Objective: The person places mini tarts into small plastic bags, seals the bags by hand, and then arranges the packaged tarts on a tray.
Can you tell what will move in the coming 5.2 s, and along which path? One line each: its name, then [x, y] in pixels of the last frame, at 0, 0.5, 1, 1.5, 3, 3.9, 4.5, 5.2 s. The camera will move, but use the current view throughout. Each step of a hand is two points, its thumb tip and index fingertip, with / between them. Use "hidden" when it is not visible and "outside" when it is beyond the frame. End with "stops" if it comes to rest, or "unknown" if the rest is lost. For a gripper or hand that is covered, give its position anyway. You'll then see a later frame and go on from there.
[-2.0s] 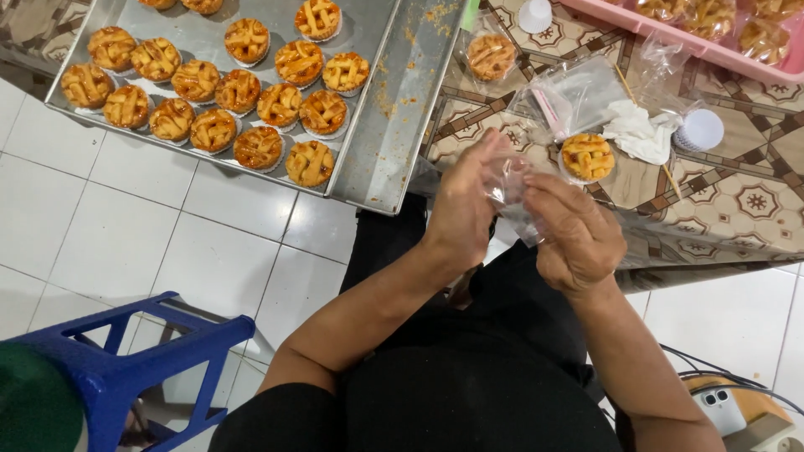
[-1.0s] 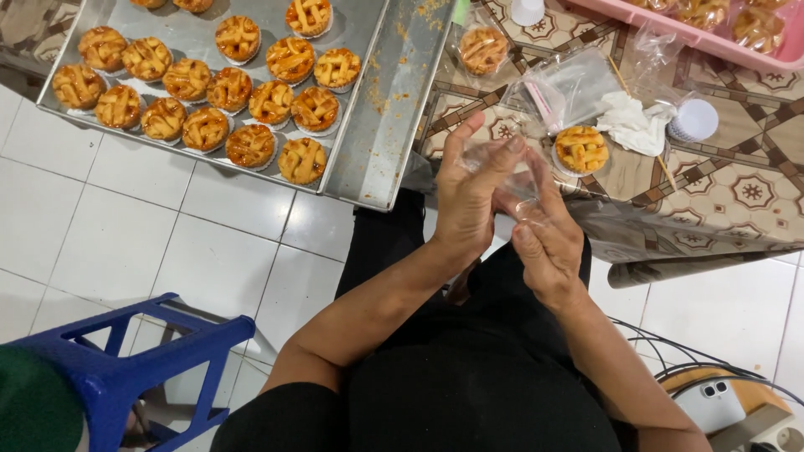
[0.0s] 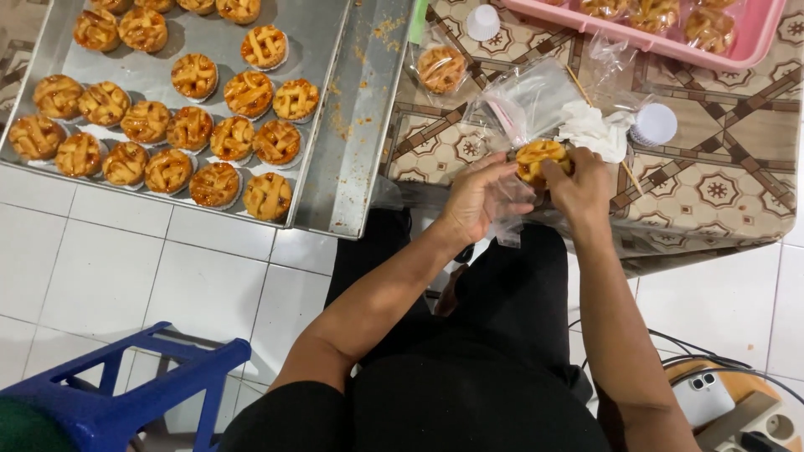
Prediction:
lattice mini tart in paper cup: [541, 162] [571, 178] [545, 258] [526, 260] [586, 212] [553, 231] [527, 241] [531, 240]
small clear plastic bag: [507, 207] [498, 197] [504, 221] [514, 222] [572, 179] [527, 192] [513, 205] [522, 203]
left hand: [516, 162]/[505, 154] [496, 150]/[504, 154] [487, 155]/[503, 132] [497, 177]/[498, 131] [564, 248]/[524, 136] [527, 252]/[538, 220] [525, 266]/[520, 210] [523, 277]/[511, 188]
right hand: [541, 166]/[558, 159] [577, 189]/[596, 160] [551, 274]/[583, 235] [530, 270]/[568, 259] [601, 240]/[635, 188] [552, 260]/[603, 234] [590, 287]/[618, 234] [551, 280]/[588, 236]

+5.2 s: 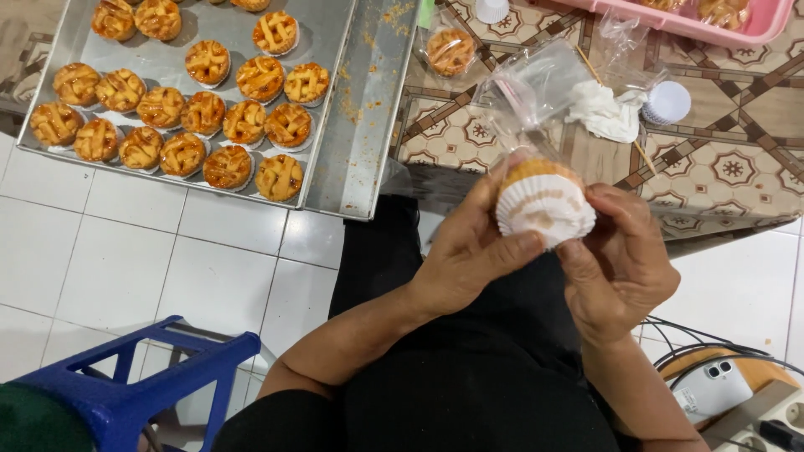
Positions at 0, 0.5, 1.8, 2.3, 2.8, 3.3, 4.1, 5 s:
lattice mini tart in paper cup: [544, 201] [533, 204] [558, 203] [524, 216] [496, 216] [502, 258] [537, 301] [532, 322]
small clear plastic bag: [534, 169] [531, 177] [564, 180] [504, 201] [496, 220] [499, 278] [535, 313] [533, 322]
left hand: [536, 241]/[522, 157] [526, 238]/[524, 171] [524, 231]/[518, 230] [528, 293]/[522, 288] [492, 232]/[492, 186] [496, 238]/[496, 227] [536, 284]/[535, 278] [529, 286]/[530, 292]
right hand: [564, 246]/[602, 201] [583, 231]/[591, 229] [590, 225]/[596, 184] [569, 214]/[565, 191] [571, 226]/[552, 203] [539, 246]/[542, 235] [560, 286]/[561, 287] [558, 291]/[555, 294]

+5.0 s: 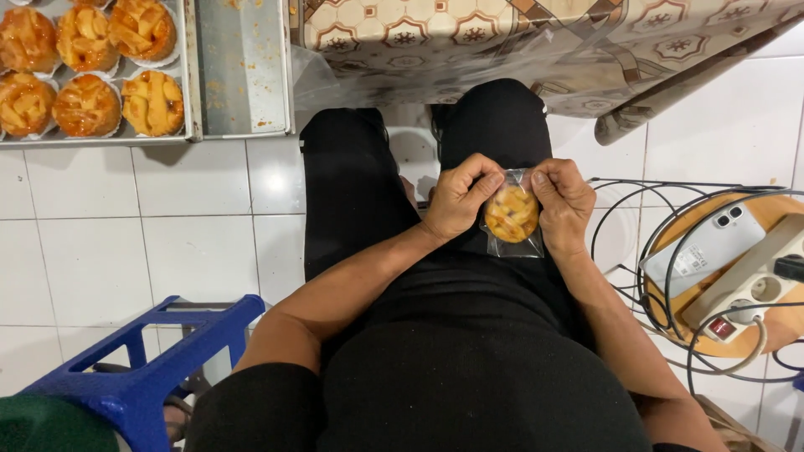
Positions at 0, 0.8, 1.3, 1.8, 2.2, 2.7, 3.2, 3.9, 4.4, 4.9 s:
lattice mini tart in paper cup: [511, 213] [518, 203] [500, 192] [512, 199] [513, 194] [496, 212] [490, 213] [442, 168] [516, 161] [520, 171]
small clear plastic bag: [513, 213] [523, 187] [506, 177] [511, 185] [513, 180] [497, 206] [490, 206] [444, 153] [515, 153] [522, 164]
left hand: [500, 173]/[504, 179] [534, 253]/[516, 177] [505, 185]/[510, 156] [495, 160]/[506, 158] [493, 158]/[509, 162] [495, 194]/[498, 195] [488, 202]/[477, 213] [419, 150]/[427, 176] [488, 158]/[472, 126] [507, 145]/[504, 147]
right hand: [537, 171]/[533, 176] [544, 175]/[541, 179] [519, 184]/[529, 156] [533, 170]/[535, 162] [552, 166]/[559, 154] [503, 179]/[497, 183] [507, 175]/[496, 180] [623, 97]/[626, 91] [515, 175]/[519, 130] [546, 155]/[537, 147]

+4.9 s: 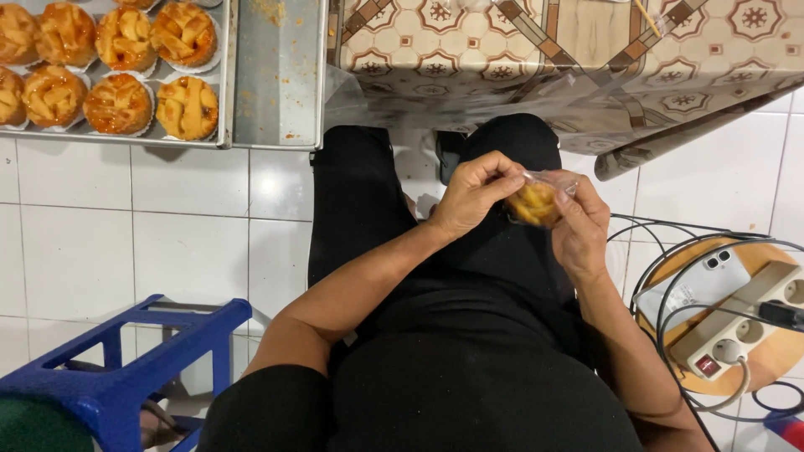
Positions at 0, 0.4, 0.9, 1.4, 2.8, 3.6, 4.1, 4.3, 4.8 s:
lattice mini tart in paper cup: [534, 203] [536, 196] [528, 220] [542, 220] [525, 233] [523, 229] [531, 226] [531, 222] [525, 209]
small clear plastic bag: [536, 197] [536, 194] [529, 220] [542, 219] [526, 233] [524, 228] [531, 226] [532, 222] [526, 208]
left hand: [524, 178]/[521, 180] [528, 183]/[529, 180] [507, 236]/[513, 228] [523, 214]/[528, 221] [508, 229]/[503, 226] [512, 231]/[499, 222] [527, 249]/[542, 207] [523, 244]/[534, 198] [533, 226]/[535, 190]
right hand: [560, 191]/[551, 182] [563, 184]/[557, 182] [555, 231]/[549, 227] [573, 216]/[562, 227] [555, 235]/[547, 252] [544, 215]/[548, 230] [561, 203]/[557, 224] [597, 195]/[579, 201] [550, 204]/[542, 205]

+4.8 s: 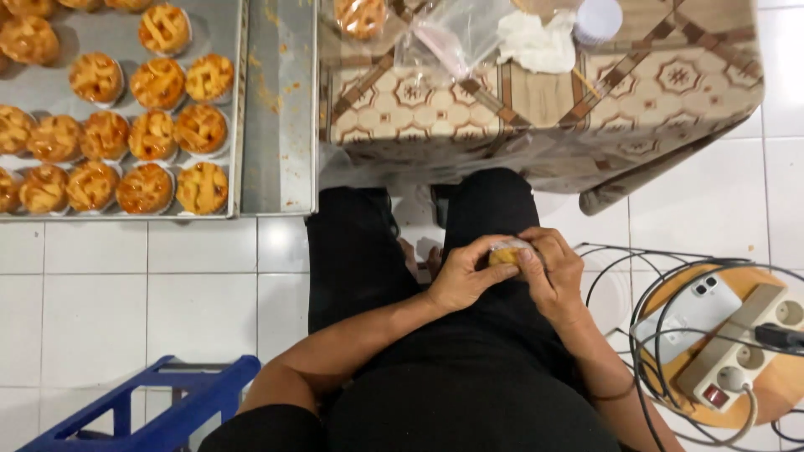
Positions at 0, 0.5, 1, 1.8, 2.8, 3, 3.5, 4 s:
lattice mini tart in paper cup: [507, 254] [504, 163] outside outside stops
small clear plastic bag: [507, 252] [504, 162] outside outside stops
left hand: [516, 269]/[514, 236] [492, 163]/[489, 154] outside outside [442, 64]/[454, 40] [450, 60]/[453, 53] [467, 54]/[449, 38] [455, 61]/[457, 40]
right hand: [527, 249]/[522, 249] [616, 121]/[590, 133] [624, 36]/[651, 30] [615, 43]/[637, 44] [610, 60]/[633, 53] [611, 59]/[634, 54] [610, 57]/[630, 56] [479, 12]/[481, 9]

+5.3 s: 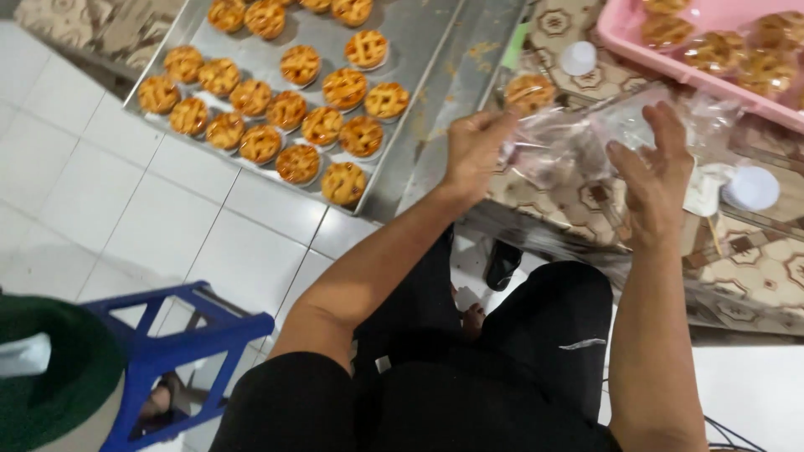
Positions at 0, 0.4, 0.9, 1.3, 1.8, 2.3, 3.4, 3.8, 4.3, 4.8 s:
small clear plastic bag: [546, 141] [524, 181] [481, 177] [406, 201] [362, 205] [403, 220] [355, 268] [365, 270] [366, 297] [364, 287]
small clear plastic bag: [559, 144] [538, 186] [514, 182] [650, 60] [615, 108] [588, 146] [588, 146] [588, 146] hidden hidden
left hand: [521, 111]/[514, 129] [505, 159]/[511, 173] [450, 169]/[452, 181] [391, 181]/[385, 207] [354, 189]/[348, 219] [395, 226]/[387, 228] [357, 274]/[360, 276] [360, 283]/[355, 290] [347, 295]/[355, 299] [340, 297]/[346, 300]
right hand: [614, 149]/[649, 110] [548, 175]/[556, 162] [532, 183]/[536, 176] [635, 74]/[635, 63] [607, 92]/[615, 91] [412, 225]/[410, 206] [357, 275]/[355, 257] [377, 273]/[365, 246] [368, 276]/[366, 265] [392, 302]/[392, 293]

